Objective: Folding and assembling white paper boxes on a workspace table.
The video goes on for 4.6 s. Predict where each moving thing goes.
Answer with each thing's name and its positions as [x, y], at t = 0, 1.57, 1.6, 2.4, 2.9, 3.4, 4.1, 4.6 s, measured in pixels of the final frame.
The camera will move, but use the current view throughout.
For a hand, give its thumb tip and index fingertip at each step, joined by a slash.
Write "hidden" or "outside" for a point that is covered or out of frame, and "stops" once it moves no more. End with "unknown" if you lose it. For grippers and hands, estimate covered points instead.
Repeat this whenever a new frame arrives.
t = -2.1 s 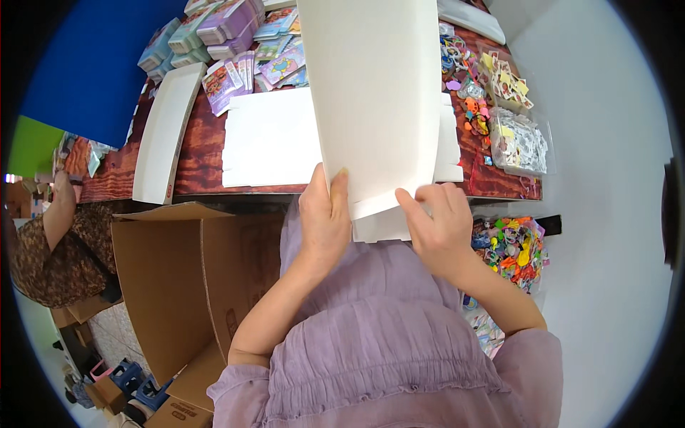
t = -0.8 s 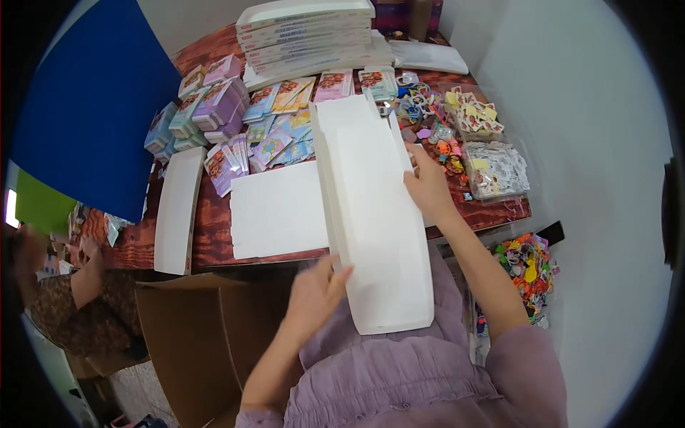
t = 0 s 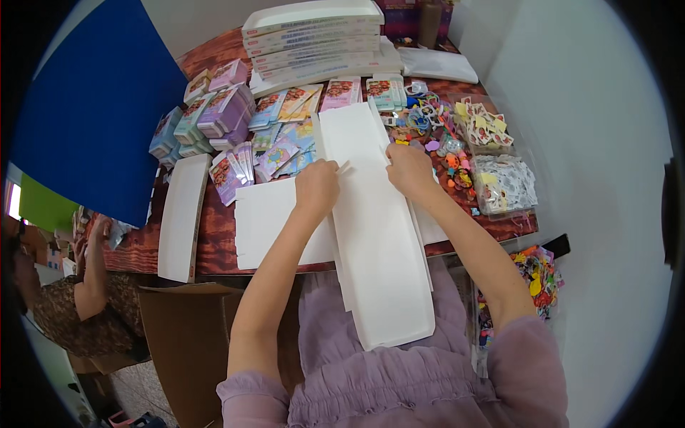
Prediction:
left hand: [329, 176]/[331, 176] [343, 186]/[341, 184] [343, 187]/[341, 185] [346, 194]/[348, 190] [357, 190]/[353, 181] [356, 178]/[347, 184] [359, 186]/[349, 179] [349, 183]/[352, 181]
right hand: [392, 164]/[394, 164] [383, 175]/[381, 174] [384, 176]/[381, 175] [382, 180]/[380, 178] [381, 176]/[374, 167] [389, 178]/[374, 166] [389, 181]/[384, 168] [389, 177]/[382, 175]

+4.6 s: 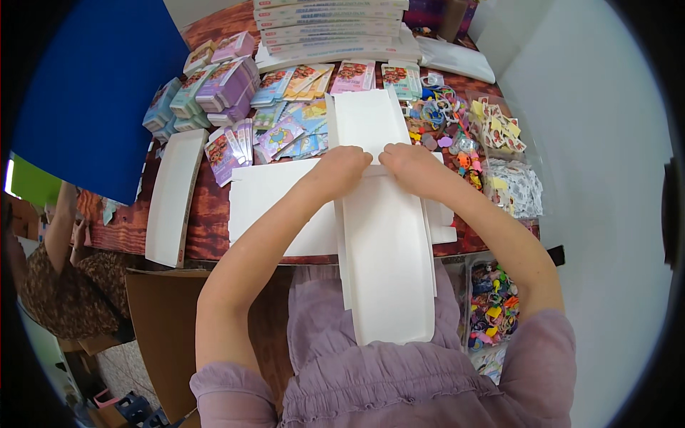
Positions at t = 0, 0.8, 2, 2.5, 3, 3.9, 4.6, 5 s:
white paper box tray: [387, 255] [387, 255] [391, 255] [382, 142] outside outside hidden hidden
white paper box tray: [366, 123] [366, 123] [366, 123] [366, 123] [366, 123] [366, 123] [378, 192] [359, 200]
left hand: [355, 172]/[358, 170] [356, 179]/[362, 171] [354, 172]/[360, 165] [281, 91]/[295, 81] [227, 130]/[239, 118] [307, 265]/[309, 247] [354, 248]/[350, 227] [325, 244]/[312, 220]
right hand: [397, 170]/[390, 166] [393, 172]/[388, 170] [391, 177]/[389, 170] [356, 270]/[343, 192] [403, 7]/outside outside [418, 214]/[421, 188] [388, 237]/[401, 207]

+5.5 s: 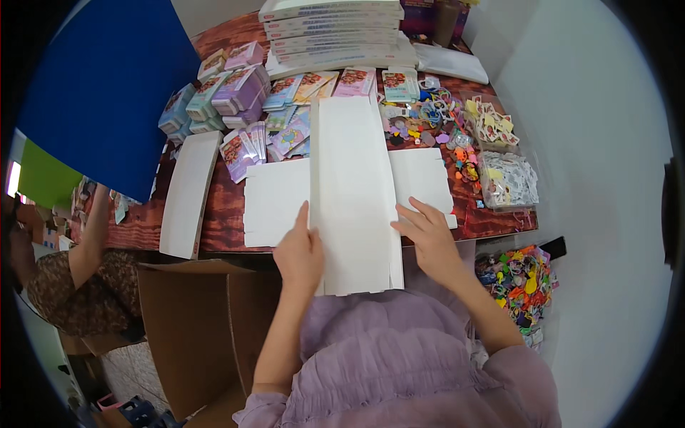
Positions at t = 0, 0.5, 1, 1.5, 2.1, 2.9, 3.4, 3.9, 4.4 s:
white paper box tray: [354, 193] [353, 188] [349, 176] [348, 175] [344, 176] [345, 176] [345, 177] [347, 177] [351, 178]
left hand: [312, 234]/[304, 205] [312, 257]/[330, 230] [337, 252]/[338, 246] [338, 254]/[339, 250] [338, 257]/[343, 251] [341, 268]/[345, 248] [335, 244]/[328, 242] [333, 259]/[339, 251] [337, 262]/[342, 257]
right hand: [410, 235]/[397, 220] [415, 237]/[411, 230] [395, 248]/[389, 245] [396, 285]/[383, 254] [396, 283]/[381, 250] [379, 249]/[386, 248] [375, 237]/[367, 224] [376, 254]/[373, 248] [372, 249]/[367, 250]

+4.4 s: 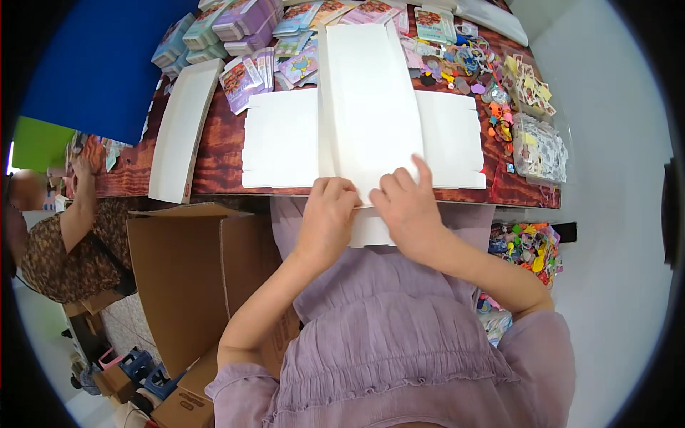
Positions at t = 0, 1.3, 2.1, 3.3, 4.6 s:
white paper box tray: [372, 116] [368, 98] [374, 118] [375, 196] [378, 192]
left hand: [350, 209]/[356, 204] [346, 184]/[354, 191] [359, 193]/[354, 186] [337, 102]/[341, 99] [341, 98]/[340, 87]
right hand: [391, 199]/[386, 199] [367, 217]/[358, 210] [408, 231]/[403, 222] [402, 100]/[398, 99] [390, 98]/[393, 96]

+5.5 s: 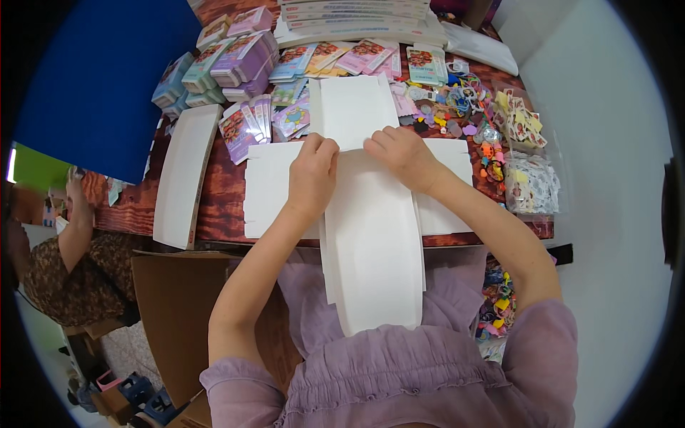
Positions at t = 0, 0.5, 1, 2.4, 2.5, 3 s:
white paper box tray: [375, 241] [374, 240] [375, 240] [373, 240] [373, 238] [363, 218]
left hand: [335, 153]/[335, 149] [340, 152]/[334, 148] [347, 154]/[345, 151] [335, 155]/[337, 152] [338, 156]/[342, 151] [326, 124]/[323, 129]
right hand: [379, 157]/[374, 150] [390, 147]/[392, 145] [384, 151]/[379, 145] [379, 150]/[376, 146] [375, 150]/[374, 146] [392, 173]/[390, 149]

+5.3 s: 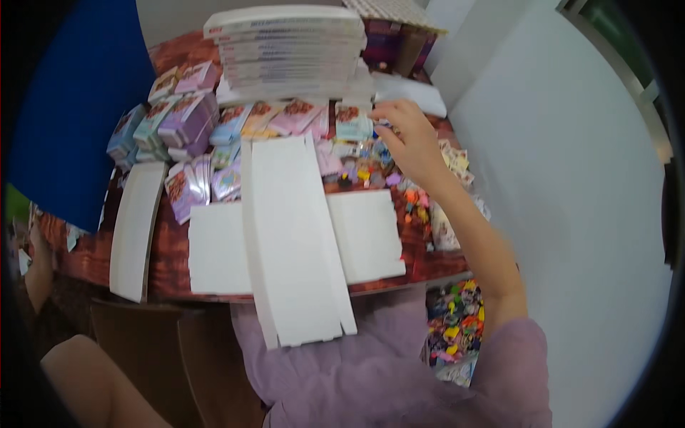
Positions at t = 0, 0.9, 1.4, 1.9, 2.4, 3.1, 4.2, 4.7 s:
white paper box tray: [294, 235] [303, 253] [306, 244] [309, 236] [313, 227] [308, 224] stops
left hand: [31, 262]/[39, 256] [263, 302]/[264, 287] [264, 282]/[257, 266] [278, 310]/[283, 303] [290, 306]/[294, 299] [287, 319]/[301, 300] [294, 300]/[290, 289] [299, 308]/[301, 301]
right hand: [375, 129]/[370, 117] [366, 305]/[348, 295] [365, 307]/[354, 302] [362, 298]/[359, 295] [353, 305]/[347, 301] [350, 307]/[340, 292] [335, 291]/[333, 281] [339, 298]/[334, 285]

